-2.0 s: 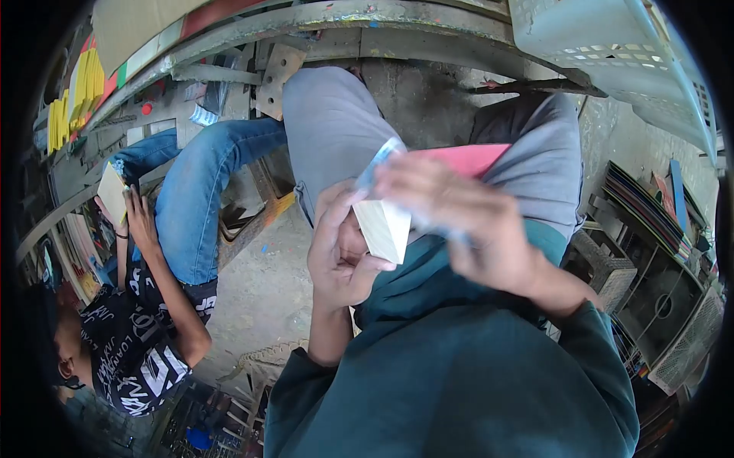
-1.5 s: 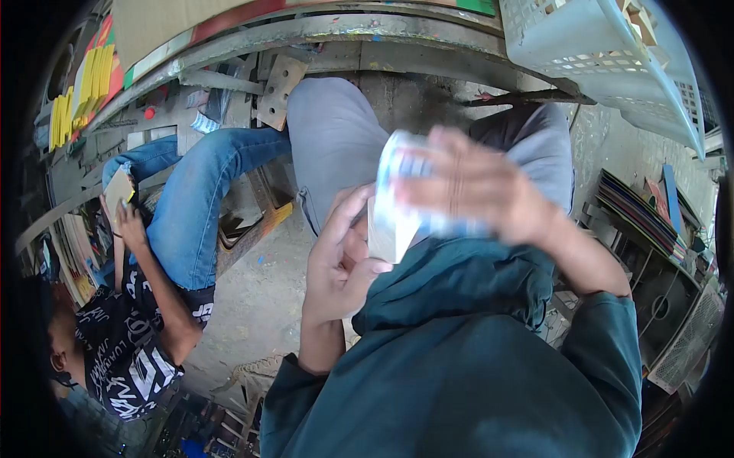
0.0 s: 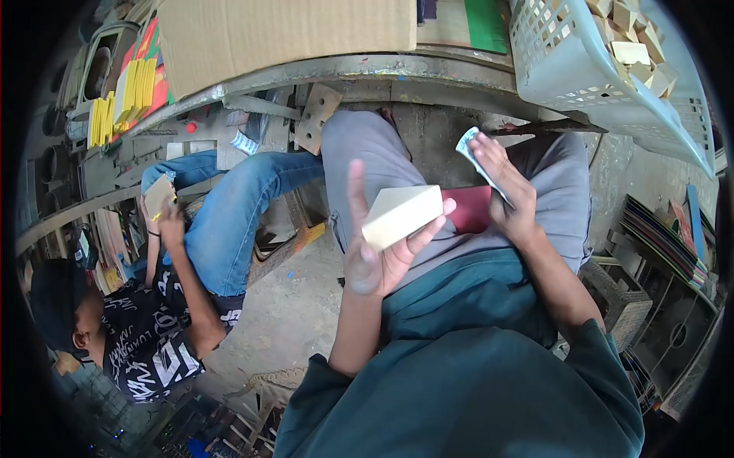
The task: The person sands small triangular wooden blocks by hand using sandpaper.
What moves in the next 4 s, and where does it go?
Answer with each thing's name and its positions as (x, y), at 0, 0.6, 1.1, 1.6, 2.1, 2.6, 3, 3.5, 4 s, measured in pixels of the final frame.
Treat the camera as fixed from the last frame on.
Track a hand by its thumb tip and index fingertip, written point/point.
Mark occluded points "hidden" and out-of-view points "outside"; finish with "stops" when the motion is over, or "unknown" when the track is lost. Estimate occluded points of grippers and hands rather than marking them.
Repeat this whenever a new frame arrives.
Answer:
triangular wooden block: (401, 214) (416, 188) (389, 197) (387, 191) (384, 188) (381, 190) (347, 238) (308, 295) hidden
piece of sandpaper: (482, 164) (458, 177) (401, 174) (403, 177) (396, 184) (392, 181) (389, 191) (449, 170) (447, 171)
wooden stool with red seat: (468, 207) (468, 207) (468, 207) (468, 207) (468, 207) (468, 207) (468, 207) (468, 207) (444, 263)
left hand: (339, 258)/(377, 183) (379, 170)/(415, 167) (371, 172)/(395, 173) (372, 167)/(397, 162) (365, 171)/(393, 164) (362, 175)/(390, 166) (364, 175)/(392, 159) (299, 291)/(301, 267) (400, 326)/(399, 319)
right hand: (498, 180)/(477, 145) (473, 197)/(454, 164) (417, 198)/(390, 165) (415, 211)/(395, 175) (413, 208)/(390, 176) (405, 212)/(385, 179) (411, 216)/(384, 192) (453, 181)/(440, 165) (443, 177)/(446, 169)

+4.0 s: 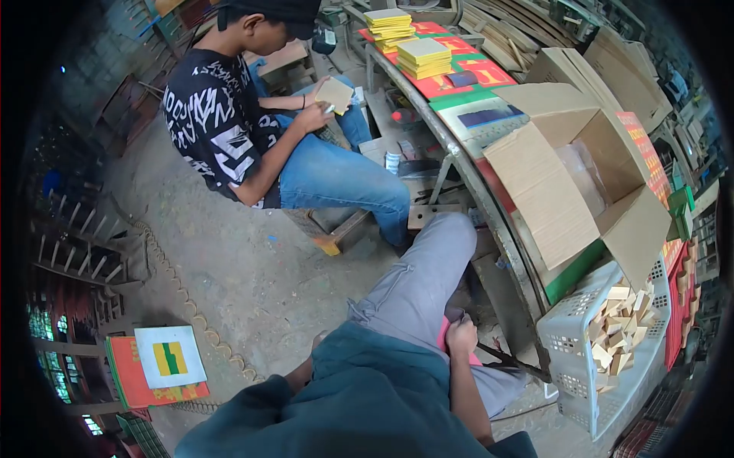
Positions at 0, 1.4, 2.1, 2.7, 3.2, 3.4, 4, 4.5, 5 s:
triangular wooden block: hidden hidden (288, 327) (416, 209) (414, 227) (415, 228) (410, 230) (407, 228) (405, 225)
piece of sandpaper: (462, 319) (428, 362) (395, 245) (410, 229) (423, 215) (422, 216) (422, 219) (421, 219) (413, 215)
wooden stool with red seat: (451, 341) (404, 370) (397, 342) stops
left hand: (306, 355)/(308, 352) (316, 344)/(314, 353) (298, 326)/(295, 335) (425, 209)/(423, 199) (411, 212)/(421, 220) (412, 213)/(421, 221) (406, 217)/(414, 224) (408, 212)/(419, 220) (401, 206)/(411, 212)
right hand: (459, 319)/(462, 319) (432, 362)/(435, 369) (392, 255)/(395, 238) (419, 220)/(413, 212) (427, 230)/(425, 204) (424, 231)/(424, 204) (422, 236)/(419, 211) (420, 238)/(419, 211) (409, 236)/(408, 208)

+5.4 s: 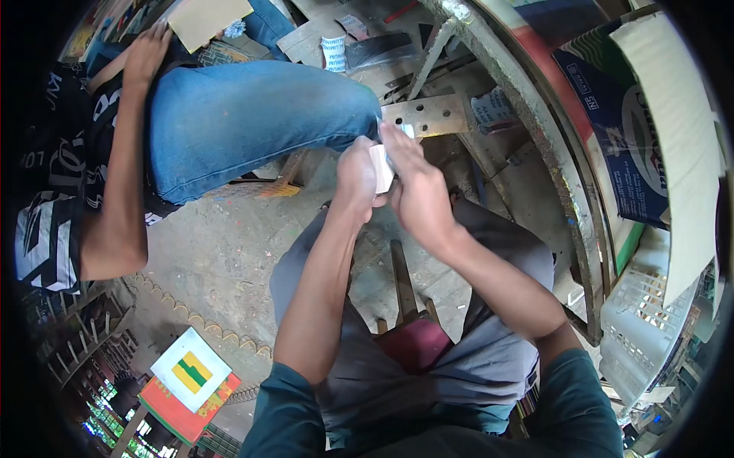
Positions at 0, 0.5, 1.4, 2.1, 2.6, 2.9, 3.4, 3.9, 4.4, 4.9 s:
triangular wooden block: (381, 168) (383, 165) (380, 168) (377, 160) (375, 155) (374, 152) (376, 177) (386, 122) (376, 119) (390, 129)
piece of sandpaper: (398, 140) (401, 135) (409, 136) (384, 146) (374, 148) (416, 107) (382, 146) (425, 112) (409, 113) (441, 96)
left hand: (375, 143)/(391, 155) (366, 139)/(392, 151) (369, 138)/(390, 154) (358, 124)/(390, 135) (359, 130)/(384, 147) (361, 128)/(397, 132) (358, 130)/(374, 148) (376, 115)/(384, 111) (383, 120)/(373, 107) (356, 112)/(387, 95)
right hand: (408, 183)/(387, 130) (400, 172)/(395, 119) (413, 174)/(398, 125) (405, 186)/(375, 146) (402, 178)/(372, 146) (438, 141)/(418, 104) (410, 169)/(382, 132) (434, 149)/(425, 103) (428, 146)/(411, 103) (450, 132)/(446, 88)

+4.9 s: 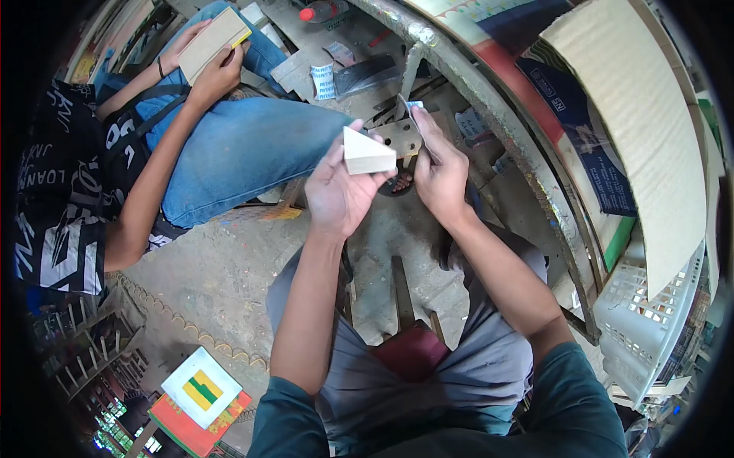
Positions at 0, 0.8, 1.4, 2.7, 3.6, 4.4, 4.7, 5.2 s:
triangular wooden block: (367, 153) (357, 163) (349, 170) (365, 169) (360, 161) (373, 159) (368, 149) (355, 147)
piece of sandpaper: (413, 118) (355, 185) (428, 126) (392, 149) (418, 128) (418, 125) (407, 134) (388, 150)
left hand: (334, 141)/(363, 122) (335, 159)/(356, 160) (334, 138)/(384, 142) (385, 170)/(385, 155) (365, 161)/(377, 160) (381, 156)/(367, 137) (360, 143)/(352, 121) (351, 140)/(345, 121)
right hand: (425, 150)/(415, 111) (369, 204)/(343, 189) (444, 152)/(424, 110) (405, 176)/(385, 144) (429, 153)/(409, 118) (429, 152)/(417, 120) (425, 159)/(402, 126) (411, 176)/(386, 140)

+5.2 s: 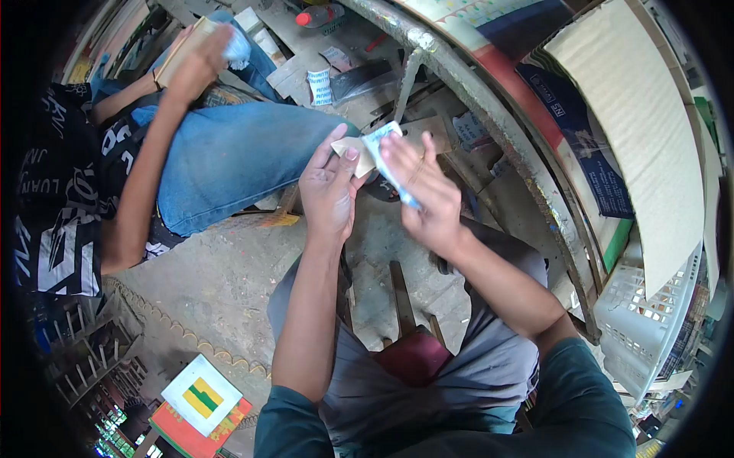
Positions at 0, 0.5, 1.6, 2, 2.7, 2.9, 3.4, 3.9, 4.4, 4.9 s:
triangular wooden block: (354, 155) (340, 176) (383, 320) (407, 384) (630, 61) hidden hidden hidden hidden hidden
piece of sandpaper: (389, 158) (428, 141) (420, 314) (424, 290) (413, 266) (410, 259) (403, 242) (411, 246) (419, 250) (427, 253)
triangular wooden block: hidden hidden hidden hidden hidden hidden hidden (668, 268) hidden (407, 282)
left hand: (351, 148)/(344, 128) (350, 167)/(352, 145) (360, 308)/(394, 295) (415, 373)/(419, 345) (654, 49)/(612, 51) (697, 114)/(677, 100) (685, 287)/(686, 282) (663, 267)/(662, 269) unknown
right hand: (412, 184)/(387, 148) (427, 162)/(421, 138) (419, 334)/(409, 313) (432, 306)/(423, 286) (392, 238)/(388, 223) (385, 220)/(383, 212) (406, 241)/(401, 239) (418, 248)/(411, 240) (423, 233)/(417, 236) (425, 256)/(423, 244)

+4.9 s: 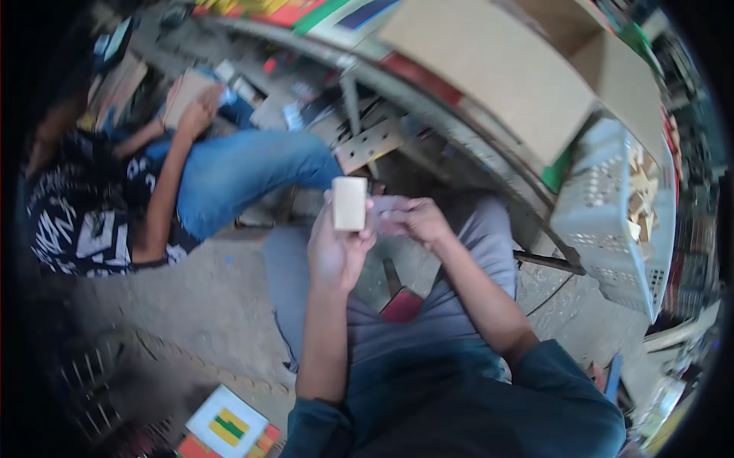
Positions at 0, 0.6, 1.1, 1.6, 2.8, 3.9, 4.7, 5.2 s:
piece of sandpaper: (388, 214) (372, 174) (391, 166) (379, 182) (368, 182) (372, 181) (370, 169) (373, 168)
triangular wooden block: (350, 203) (331, 172) (349, 174) (365, 183) (351, 196) (361, 188) (352, 180) (350, 177)
left hand: (333, 200)/(355, 187) (312, 169)/(331, 164) (359, 178)/(346, 162) (376, 189)/(368, 171) (363, 196)/(365, 179) (363, 189)/(360, 177) (353, 181)/(351, 169) (350, 180)/(349, 167)
right hand: (385, 215)/(383, 208) (384, 172)/(379, 159) (389, 177)/(385, 164) (382, 199)/(377, 167) (371, 200)/(363, 176) (378, 193)/(373, 168) (378, 185)/(365, 159) (372, 185)/(364, 158)

